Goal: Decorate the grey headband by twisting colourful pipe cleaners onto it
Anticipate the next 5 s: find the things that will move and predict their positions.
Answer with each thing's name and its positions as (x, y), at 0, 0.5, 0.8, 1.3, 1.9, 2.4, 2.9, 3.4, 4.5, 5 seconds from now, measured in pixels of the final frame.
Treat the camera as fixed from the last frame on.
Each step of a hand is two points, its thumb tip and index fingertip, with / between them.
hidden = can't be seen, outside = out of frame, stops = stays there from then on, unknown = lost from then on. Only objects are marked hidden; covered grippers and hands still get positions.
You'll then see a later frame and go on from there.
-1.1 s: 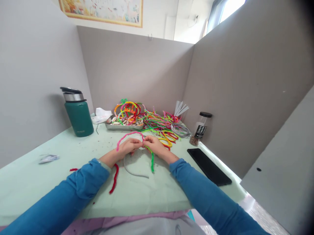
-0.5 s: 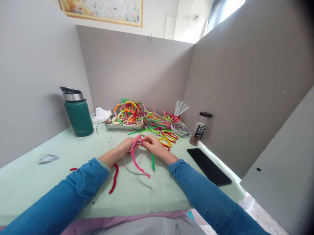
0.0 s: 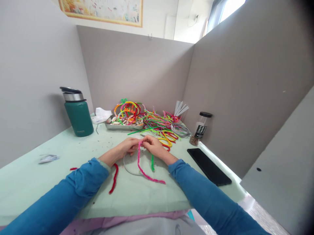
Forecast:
grey headband partly wrapped in green and yellow: (143, 146) (143, 146) (143, 145) (145, 141) (145, 139) (145, 141) (145, 142) (144, 141) (145, 144) (145, 147)
pink pipe cleaner: (140, 168) (149, 166) (151, 170) (150, 167) (155, 171) (156, 156) (158, 160) (146, 153) (143, 142) (145, 137)
left hand: (143, 141)/(139, 146) (144, 144)/(141, 146) (144, 141)/(142, 146) (144, 140)/(143, 144) (143, 138)/(141, 144) (144, 141)/(145, 141) (144, 141)/(145, 142) (144, 139)/(145, 141) (145, 141)/(141, 143) (146, 145)/(141, 150)
right hand: (144, 143)/(143, 144) (144, 142)/(143, 142) (144, 142)/(143, 142) (144, 138)/(144, 141) (140, 148)/(139, 149) (147, 138)/(145, 139) (147, 135)/(146, 142) (144, 137)/(141, 139) (144, 138)/(143, 140) (143, 140)/(144, 143)

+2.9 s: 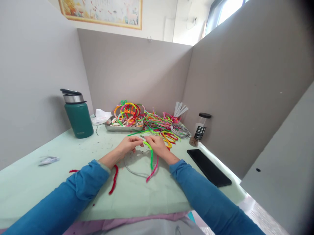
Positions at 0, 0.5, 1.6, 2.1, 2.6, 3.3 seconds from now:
grey headband partly wrapped in green and yellow: (145, 143) (144, 142) (145, 145) (145, 148) stops
pink pipe cleaner: (158, 161) (146, 154) (143, 144) (144, 138) stops
left hand: (144, 142)/(144, 143) (144, 141)/(144, 142) (145, 142)/(141, 144) (146, 146)/(141, 151) (145, 148)/(140, 152) (145, 147)/(142, 149)
right hand: (146, 137)/(145, 144) (143, 139)/(141, 140) (143, 139)/(143, 141) (143, 142)/(144, 144) stops

